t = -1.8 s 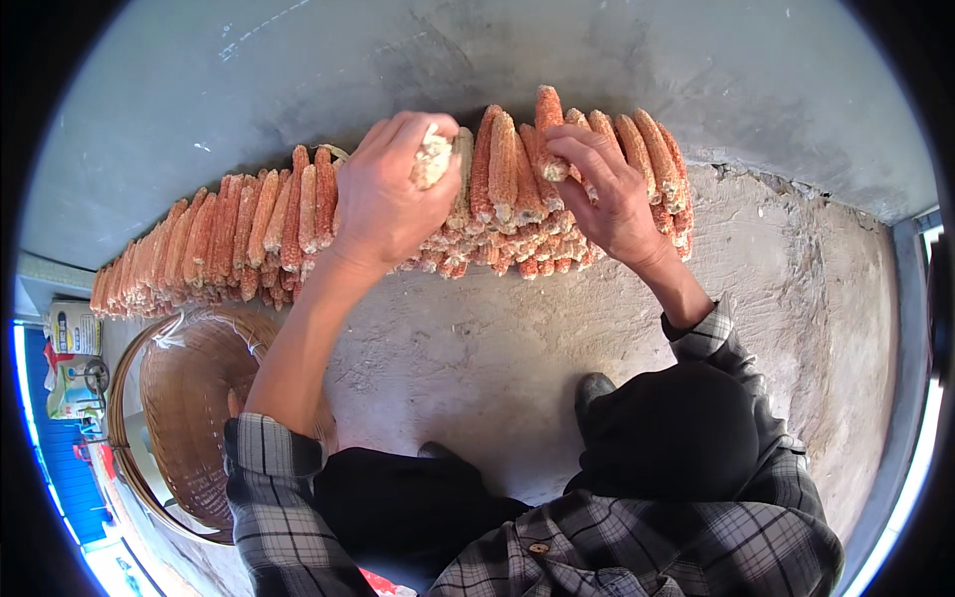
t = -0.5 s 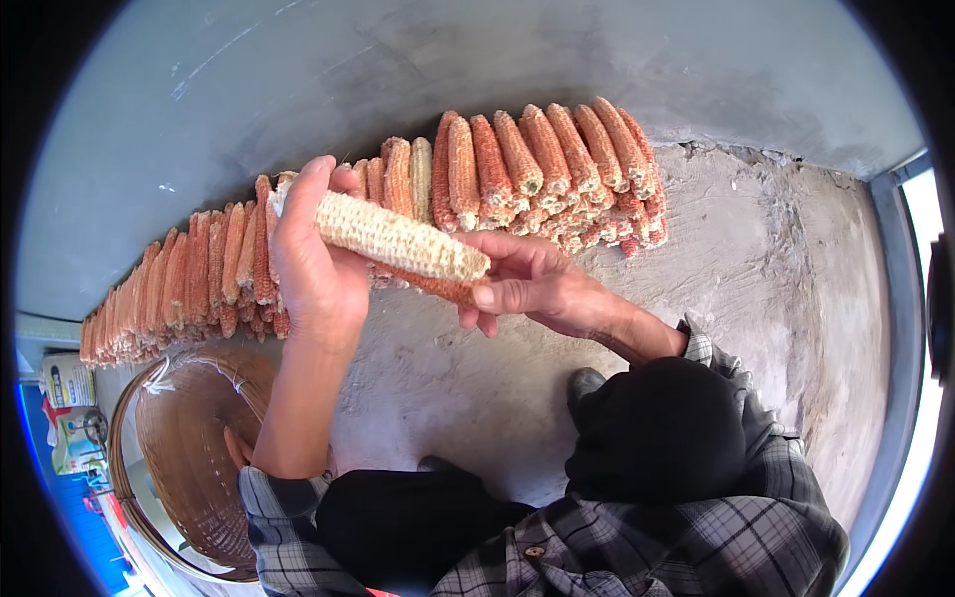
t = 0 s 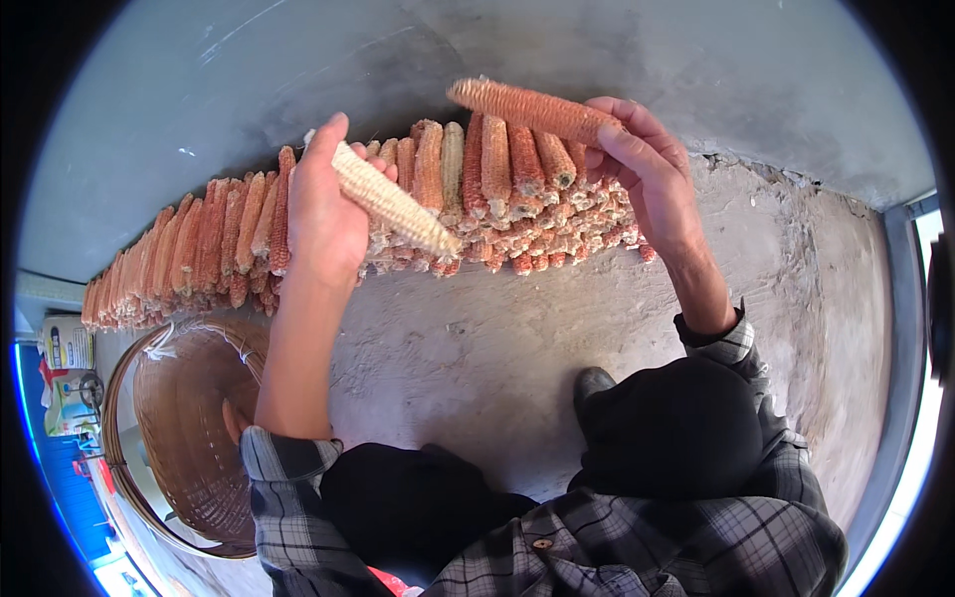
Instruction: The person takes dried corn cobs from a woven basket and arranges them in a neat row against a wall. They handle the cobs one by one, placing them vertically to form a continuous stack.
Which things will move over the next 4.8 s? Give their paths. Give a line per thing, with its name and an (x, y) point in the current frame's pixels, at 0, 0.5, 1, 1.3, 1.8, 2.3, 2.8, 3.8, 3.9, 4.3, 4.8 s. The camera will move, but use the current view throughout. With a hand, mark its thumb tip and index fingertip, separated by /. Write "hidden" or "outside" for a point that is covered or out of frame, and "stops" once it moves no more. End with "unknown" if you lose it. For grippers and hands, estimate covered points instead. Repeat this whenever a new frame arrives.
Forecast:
white corn cob: (388, 199) (396, 205) (390, 225) (392, 225) (412, 221) (451, 191) (315, 165) (392, 176) (394, 173) (186, 240) (202, 231)
orange-red corn cob: (534, 110) (491, 156) (484, 71) (452, 158) (424, 172) stops
left hand: (342, 118)/(346, 131) (353, 153)/(357, 136) (339, 176)/(340, 156) (336, 180)/(339, 158) (355, 184)/(354, 166) (404, 202)/(401, 185) (304, 197)/(315, 195) (398, 215)/(372, 195) (381, 209)/(361, 193) (210, 247)/(205, 241) (197, 262)/(191, 247)
right hand: (612, 128)/(587, 108) (515, 83)/(499, 88) (487, 49)/(480, 35) (480, 193)/(447, 183) (478, 206)/(444, 165) (501, 187)/(454, 158) (519, 145)/(500, 93) (512, 197)/(495, 158) (523, 182)/(506, 142) (552, 143)/(549, 116) (546, 145)/(539, 130)

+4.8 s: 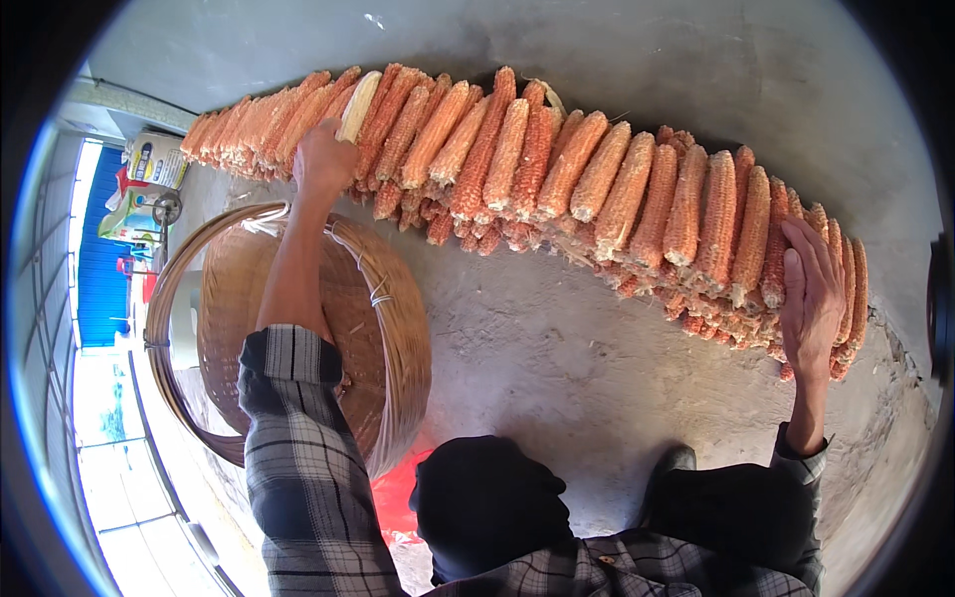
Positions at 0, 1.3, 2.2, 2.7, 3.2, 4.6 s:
light orange corn cob: hidden (308, 315) (246, 326) (326, 101) (348, 108) (365, 112)
light orange corn cob: hidden (325, 337) (281, 327) (301, 157) (366, 105) (390, 110)
left hand: (343, 144)/(341, 125) (313, 313)/(301, 303) (266, 305)/(258, 265) (307, 122)/(293, 122) (358, 137)/(328, 120) (246, 252)/(250, 239)

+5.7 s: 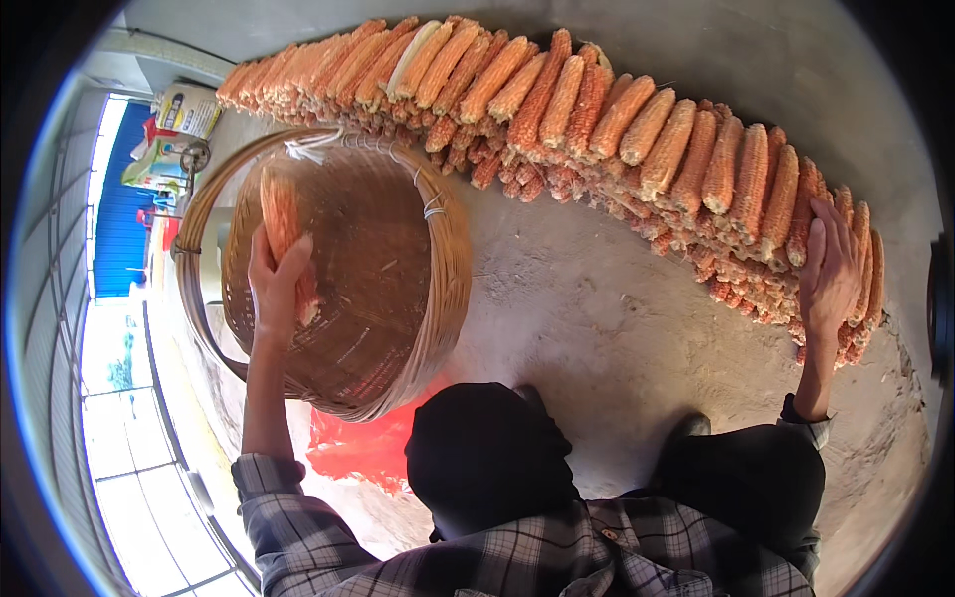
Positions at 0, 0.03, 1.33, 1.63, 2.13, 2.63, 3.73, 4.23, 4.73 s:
pale pinkish corn cob: (278, 227) (280, 202) hidden hidden hidden hidden hidden (438, 36) (427, 37)
reddish corn cob: (297, 254) (301, 237) (506, 49) (505, 41) (513, 25) (527, 43) (483, 37) (518, 30) (518, 30)
left hand: (317, 239)/(302, 221) (314, 219)/(300, 201) (477, 79)/(443, 76) (475, 62)/(447, 62) (453, 41)/(475, 11) (470, 58)/(465, 36) (437, 70)/(431, 47) (482, 66)/(455, 27) (466, 53)/(444, 28)

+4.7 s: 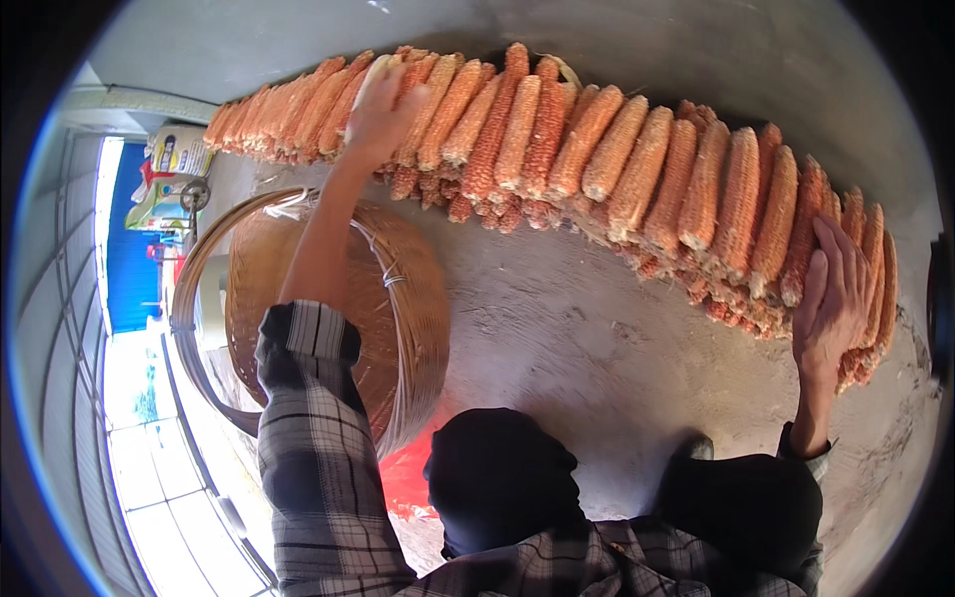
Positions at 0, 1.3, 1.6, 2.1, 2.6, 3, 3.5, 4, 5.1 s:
pale pinkish corn cob: (380, 78) (387, 80) (383, 99) stops
left hand: (421, 89)/(398, 63) (410, 92)/(394, 75) (483, 85)/(467, 59) (518, 122)/(513, 102) (529, 122)/(529, 101) (520, 114)/(524, 96) (557, 142)/(562, 126) (616, 243)/(633, 161) (649, 240)/(679, 160)
right hand: (826, 251)/(823, 221) (824, 254)/(825, 226) (823, 245)/(827, 219) (821, 252)/(824, 226) (819, 245)/(823, 222) (813, 241)/(818, 219) (816, 247)/(822, 224) (762, 263)/(785, 218) (699, 236)/(710, 170)

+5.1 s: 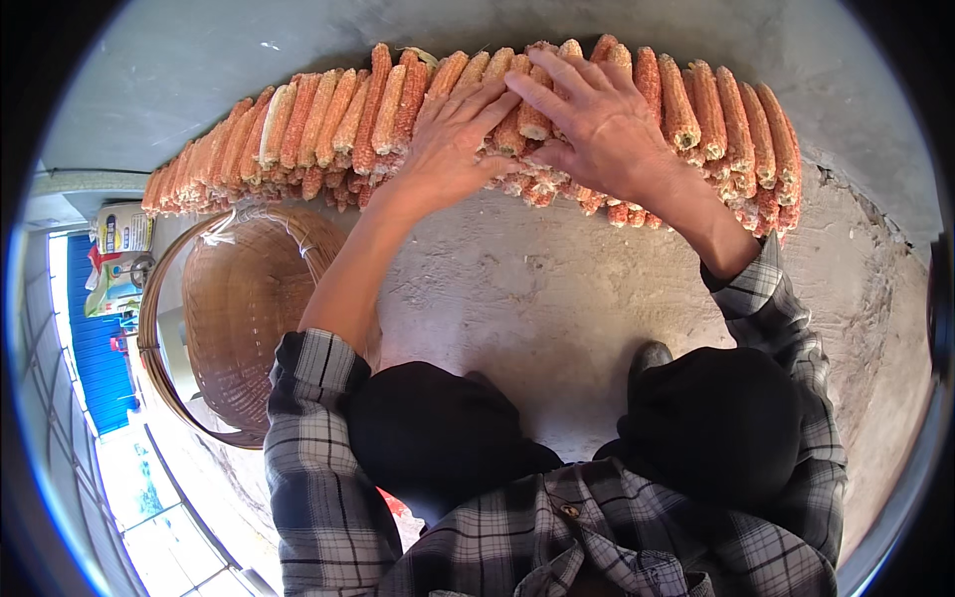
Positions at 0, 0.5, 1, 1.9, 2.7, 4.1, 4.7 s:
left hand: (511, 163)/(512, 88) (521, 160)/(509, 93) (543, 152)/(525, 90) (348, 190)/(314, 209) (352, 196)/(312, 193) (456, 262)/(473, 215) (559, 338)/(575, 306)
right hand: (545, 137)/(524, 78) (551, 151)/(519, 87) (560, 151)/(527, 84) (562, 260)/(531, 216) (562, 261)/(536, 223) (720, 248)/(703, 257) (746, 239)/(732, 249)

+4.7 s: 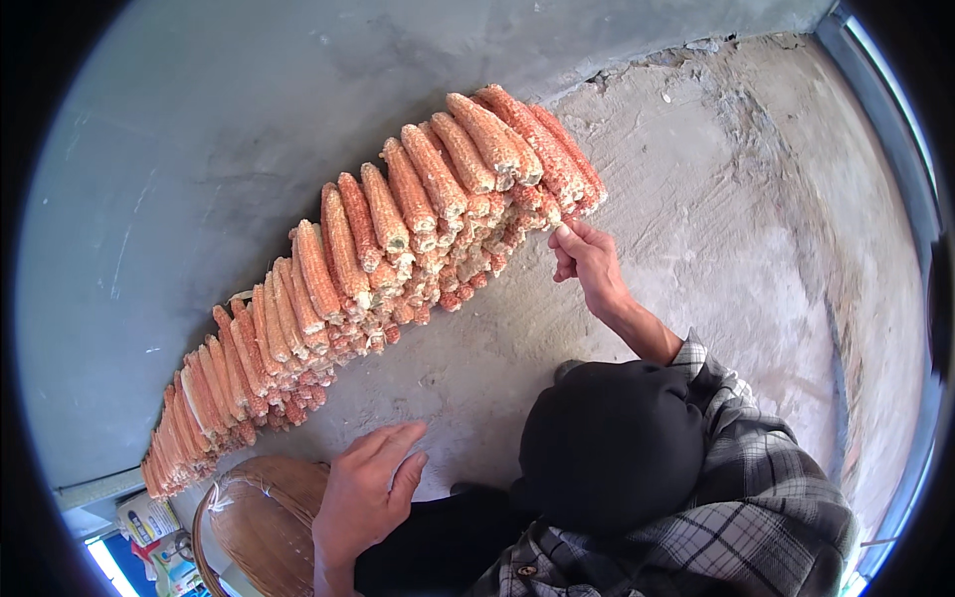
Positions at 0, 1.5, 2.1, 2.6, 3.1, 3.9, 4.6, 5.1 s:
left hand: (422, 460)/(419, 430) (411, 418)/(421, 412) (392, 323)/(406, 332) (393, 322)/(411, 337) (317, 407)/(304, 410) (326, 411)/(314, 409) (382, 330)/(389, 344) (353, 333)/(368, 342)
right hand: (559, 226)/(554, 245) (501, 594)/(517, 592) (506, 579)/(533, 555) outside/(547, 587) outside/(545, 586) (444, 400)/(441, 401) (460, 379)/(456, 381) (462, 338)/(460, 339)

